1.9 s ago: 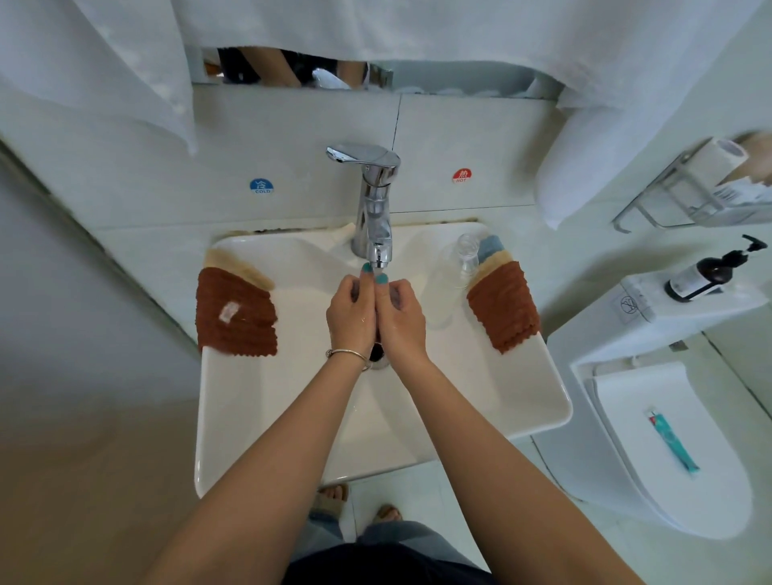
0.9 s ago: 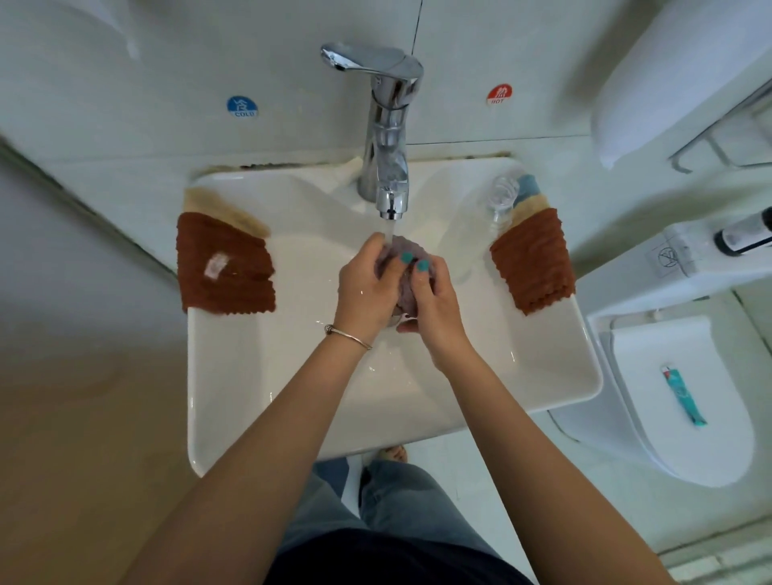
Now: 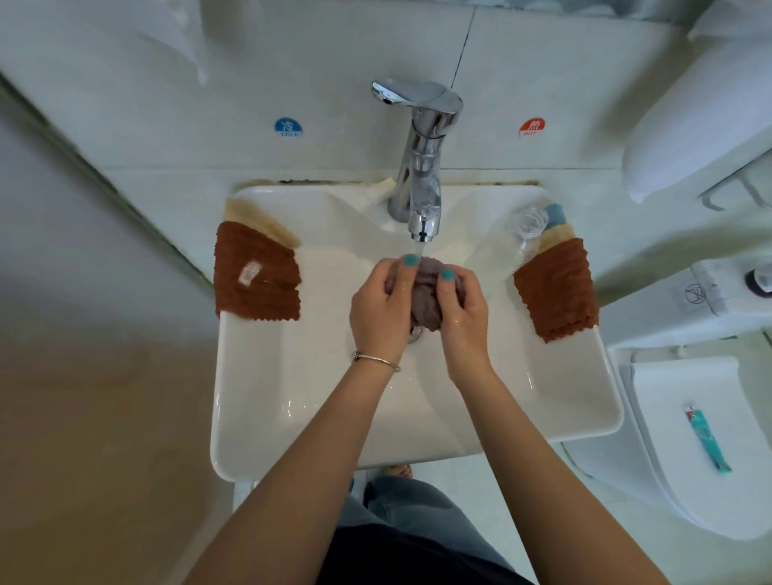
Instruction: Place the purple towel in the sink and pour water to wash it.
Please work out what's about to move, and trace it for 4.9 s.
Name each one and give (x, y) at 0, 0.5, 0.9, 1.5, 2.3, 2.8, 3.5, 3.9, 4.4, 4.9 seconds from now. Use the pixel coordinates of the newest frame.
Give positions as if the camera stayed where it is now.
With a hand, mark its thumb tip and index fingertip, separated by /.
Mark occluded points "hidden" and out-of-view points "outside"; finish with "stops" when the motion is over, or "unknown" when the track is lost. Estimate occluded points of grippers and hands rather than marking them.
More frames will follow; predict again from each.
purple towel: (426, 293) (425, 277) (417, 284) (405, 293) (344, 224) (361, 271) (341, 237) (346, 237) hidden hidden
left hand: (410, 255)/(416, 277) (410, 251)/(420, 270) (396, 237)/(406, 278) (407, 263)/(418, 260) (329, 170)/(363, 189) (350, 206)/(383, 226) (329, 227)/(352, 238) (347, 229)/(350, 257) (342, 201)/(360, 240) (338, 229)/(340, 265)
right hand: (443, 273)/(434, 271) (425, 261)/(426, 270) (409, 242)/(408, 283) (416, 256)/(421, 259) (363, 176)/(370, 138) (358, 206)/(345, 219) (348, 226)/(343, 237) (363, 232)/(357, 256) (363, 208)/(349, 249) (356, 236)/(354, 276)

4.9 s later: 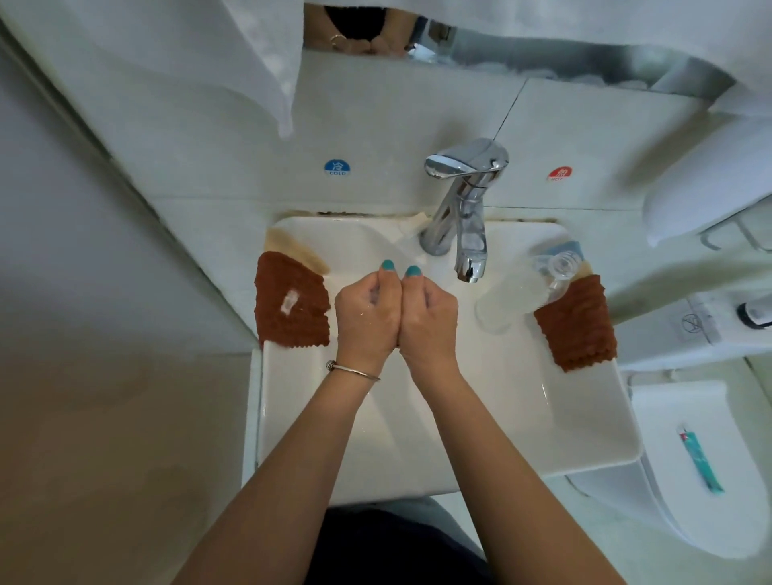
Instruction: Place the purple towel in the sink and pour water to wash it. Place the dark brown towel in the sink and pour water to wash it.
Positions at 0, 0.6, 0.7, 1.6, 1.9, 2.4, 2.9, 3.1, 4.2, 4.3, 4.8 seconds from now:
purple towel: hidden (456, 271) (481, 254) outside outside outside outside outside (635, 362) (628, 352) (594, 343)
left hand: (388, 267)/(395, 304) (458, 264)/(436, 243) (478, 245)/(457, 223) outside outside unknown
right hand: (408, 275)/(402, 312) (472, 258)/(482, 261) (503, 241)/(519, 241) outside outside outside outside outside (708, 365)/(691, 323) (700, 354)/(682, 312) (639, 337)/(628, 308)

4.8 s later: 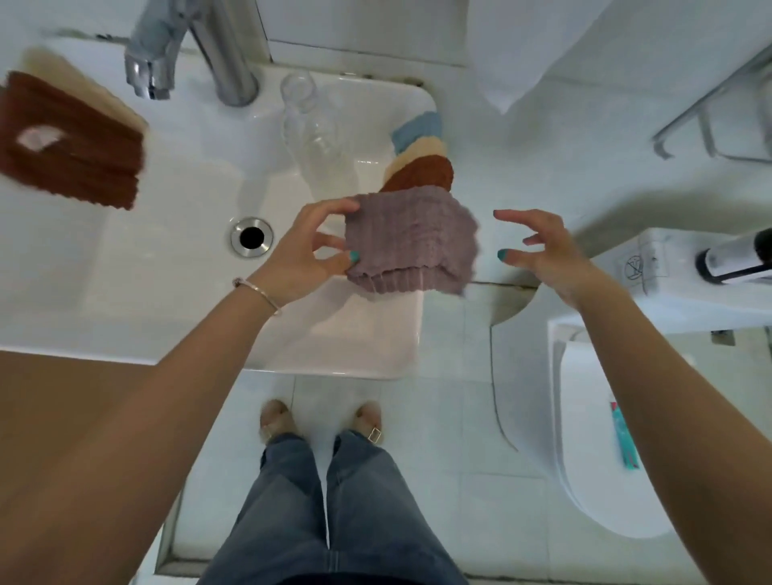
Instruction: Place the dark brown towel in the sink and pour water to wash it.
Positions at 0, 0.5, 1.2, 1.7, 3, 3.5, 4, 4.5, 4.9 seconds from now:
purple towel: (410, 240) (387, 223) stops
dark brown towel with white stain: (66, 141) (66, 141) (60, 143) (60, 141) (263, 249) (263, 249) (255, 248) stops
clear plastic bottle: (314, 139) (314, 139) (314, 139) (314, 139) (314, 139) (319, 167) (282, 205) (297, 234) (306, 253)
left hand: (353, 257)/(359, 209) (101, 218)/(67, 147) (18, 125)/(5, 73) outside (251, 274)/(248, 213) (251, 278)/(245, 208) (244, 280)/(235, 203) (238, 282)/(219, 198) (238, 283)/(218, 197)
right hand: (499, 251)/(495, 213) (200, 229)/(179, 202) (76, 123)/(65, 87) (107, 131)/(103, 116) (294, 241)/(348, 222) (286, 181)/(349, 167) (273, 260)/(324, 198) (302, 297)/(336, 223) (319, 314)/(340, 239)

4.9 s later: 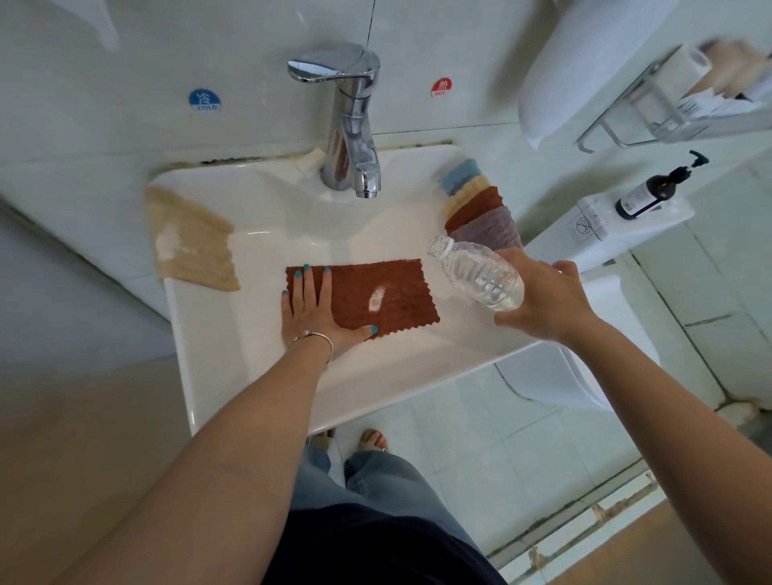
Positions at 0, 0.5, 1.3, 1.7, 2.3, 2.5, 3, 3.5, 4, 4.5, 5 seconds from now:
clear plastic bottle: (479, 273) (482, 275) (475, 278) (468, 249) (444, 184) (434, 200) (431, 206) stops
right hand: (493, 313)/(490, 256) (496, 314)/(492, 256) (496, 313)/(488, 259) (468, 301)/(472, 239) (404, 212)/(451, 184) (399, 224)/(441, 196) (410, 251)/(453, 221) (419, 279)/(443, 255) (415, 272)/(435, 246) (423, 278)/(437, 260) (422, 282)/(434, 265)

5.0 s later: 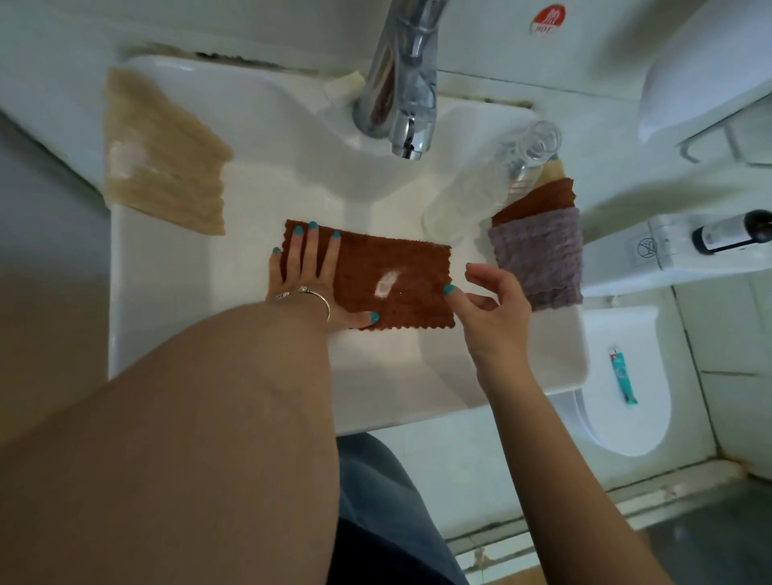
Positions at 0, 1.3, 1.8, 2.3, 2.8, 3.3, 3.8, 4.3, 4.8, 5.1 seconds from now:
dark brown towel with white stain: (372, 280) (373, 280) (374, 281) (376, 282) (375, 281) (374, 281) (376, 281) (372, 286) (346, 288) (315, 293)
left hand: (374, 316)/(331, 231) (376, 316)/(332, 231) (375, 315)/(331, 231) (375, 315)/(332, 232) (375, 315)/(332, 231) (374, 315)/(332, 231) (375, 315)/(331, 231) (372, 319)/(325, 235) (346, 327)/(307, 237) (310, 332)/(267, 240)
right hand: (448, 282)/(469, 264) (422, 156)/(457, 112) outside outside outside outside outside (434, 62)/outside (380, 299)/(402, 241) (349, 308)/(365, 248)

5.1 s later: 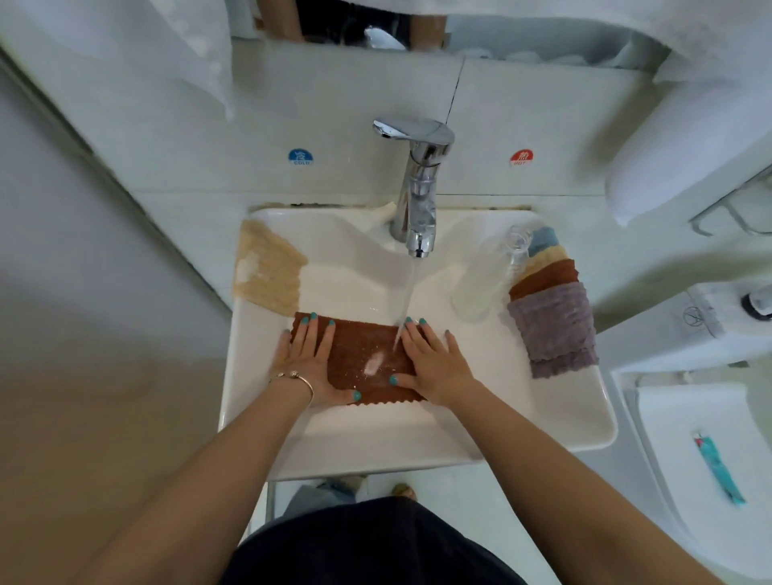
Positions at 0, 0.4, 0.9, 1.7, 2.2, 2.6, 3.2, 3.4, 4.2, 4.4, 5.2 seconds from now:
dark brown towel with white stain: (363, 361) (414, 355) (378, 360) (381, 349) (392, 351) (395, 357) (396, 354) (388, 352) (407, 355) (423, 342) (446, 376)
left hand: (358, 394)/(328, 320) (387, 376)/(382, 316) (347, 386)/(339, 320) (369, 378)/(350, 310) (378, 377)/(361, 307) (381, 382)/(357, 311) (389, 380)/(363, 306) (393, 374)/(383, 307) (402, 355)/(388, 345) (403, 298)/(411, 316) (445, 299)/(455, 324)
right hand: (390, 374)/(403, 324) (441, 370)/(466, 328) (406, 374)/(427, 326) (413, 361)/(437, 322) (420, 363)/(447, 324) (404, 268)/(455, 222) (394, 261)/(434, 206) (410, 349)/(436, 313) (434, 370)/(442, 349) (437, 341)/(438, 339) (454, 296)/(448, 323)

